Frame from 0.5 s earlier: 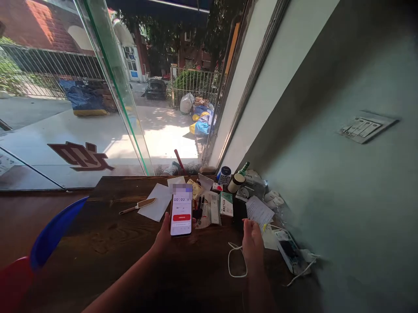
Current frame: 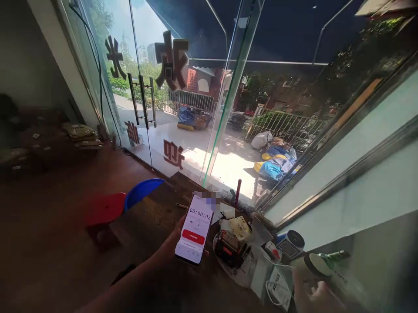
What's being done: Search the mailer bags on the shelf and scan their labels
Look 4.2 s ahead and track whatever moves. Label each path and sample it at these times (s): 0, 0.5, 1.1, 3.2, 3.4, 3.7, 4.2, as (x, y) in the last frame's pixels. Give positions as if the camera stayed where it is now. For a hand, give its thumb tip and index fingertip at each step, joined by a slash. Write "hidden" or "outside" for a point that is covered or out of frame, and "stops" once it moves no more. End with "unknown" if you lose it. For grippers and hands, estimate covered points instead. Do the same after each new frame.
smartphone: (195, 230) (121, 207) outside outside hidden hidden hidden
left hand: (180, 229)/(191, 209) (91, 236)/(119, 195) outside unknown
right hand: (295, 263)/(301, 271) (144, 227)/(151, 239) outside outside unknown

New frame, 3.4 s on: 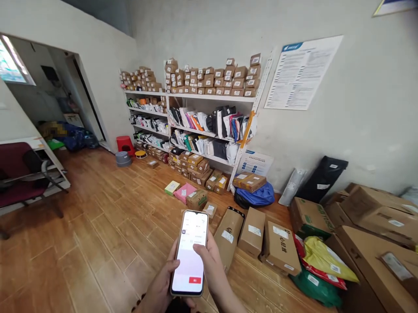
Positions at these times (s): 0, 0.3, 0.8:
smartphone: (191, 252) (180, 203) (176, 175)
left hand: (179, 258)/(183, 235) (172, 202)/(177, 195) (170, 173)/(173, 172)
right hand: (194, 241)/(194, 226) (182, 196)/(184, 190) (177, 171)/(179, 169)

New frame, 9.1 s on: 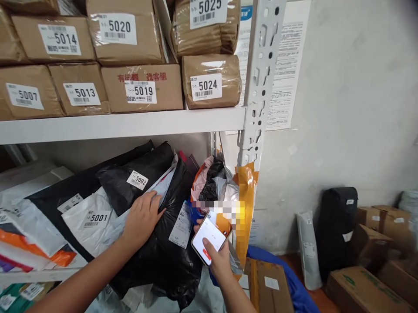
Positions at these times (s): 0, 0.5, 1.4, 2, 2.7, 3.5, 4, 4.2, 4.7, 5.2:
smartphone: (212, 236) (198, 311) (185, 285) (187, 286) (188, 288) (198, 305) (199, 303) (205, 302) (208, 299) (208, 303)
large glossy black mailer bag: (167, 248) (157, 246) stops
blue mailer bag: (194, 215) (205, 237) (211, 237) (212, 235) (211, 233) (208, 220) (206, 217) stops
light grey mailer bag: (153, 198) (160, 191) stops
magenta mailer bag: (182, 157) (160, 187) stops
left hand: (163, 207)/(161, 200) (204, 222)/(201, 224) (194, 195)/(204, 207) stops
right hand: (205, 241)/(204, 227) (203, 278)/(187, 293) (212, 275)/(191, 260) (213, 270)/(187, 262) (207, 271)/(194, 258) outside/(200, 269) outside/(202, 266) outside/(208, 263) outside/(214, 262) outside/(212, 269)

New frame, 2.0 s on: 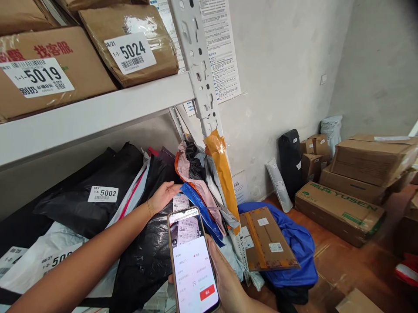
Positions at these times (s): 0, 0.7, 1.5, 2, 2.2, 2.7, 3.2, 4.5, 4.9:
smartphone: (193, 262) (195, 263) (207, 270) (208, 268) (213, 264) (215, 260) (216, 263) (225, 248) (206, 226)
blue mailer bag: (201, 209) (200, 208) (194, 198) (192, 197) (193, 197) (192, 196) (192, 196) hidden (180, 208)
right hand: (210, 236)/(187, 243) (206, 240)/(193, 237) (217, 297)/(201, 242) (216, 302)/(202, 238) (221, 302)/(207, 234) (222, 297)/(212, 230) (226, 296)/(211, 236) (237, 232)/(209, 242) (201, 226)/(198, 211)

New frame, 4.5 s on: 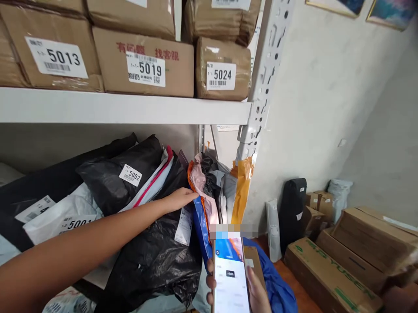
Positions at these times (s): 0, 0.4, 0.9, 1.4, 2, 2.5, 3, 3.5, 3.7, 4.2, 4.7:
smartphone: (230, 276) (209, 245) (210, 254) (210, 246) (220, 230) (219, 228) (219, 235) (222, 287) (209, 286) (201, 260) (202, 258)
large glossy black mailer bag: (163, 252) (163, 252) (161, 248) (172, 228) (183, 234) (176, 237) (172, 181) (179, 175) stops
blue mailer bag: hidden (190, 216) (188, 217) (188, 217) (195, 230) (187, 238) (179, 239) (199, 237) stops
orange mailer bag: (191, 176) (191, 176) (191, 176) (191, 176) (191, 176) (191, 176) (191, 176) (202, 198) stops
pale pink mailer bag: (202, 190) (202, 190) (202, 190) (202, 190) (202, 190) (202, 190) (202, 190) (212, 199) (212, 197) (214, 201) (214, 201)
light grey mailer bag: (157, 183) (157, 183) (157, 183) (157, 183) (157, 183) (157, 183) (163, 185) (179, 196) stops
right hand: (248, 265)/(211, 264) (207, 243)/(203, 226) (202, 251)/(203, 242) (207, 241)/(204, 229) (220, 223)/(216, 211) (217, 223)/(216, 211) (215, 231)/(212, 222) (221, 257)/(219, 260) (212, 259)/(207, 262) (216, 242)/(200, 237) (219, 240)/(201, 230)

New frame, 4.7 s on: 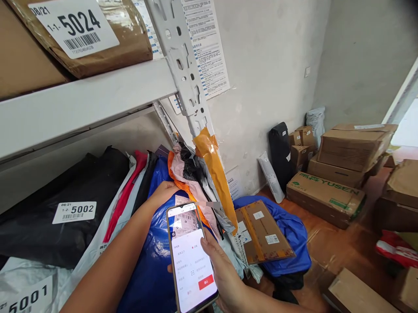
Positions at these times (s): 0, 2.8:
smartphone: (191, 258) (211, 230)
orange mailer bag: (187, 191) (173, 205)
pale pink mailer bag: (195, 190) (174, 183)
left hand: (184, 186)/(184, 192) (182, 185)/(177, 184)
right hand: (201, 234)/(188, 227) (214, 233)/(202, 213)

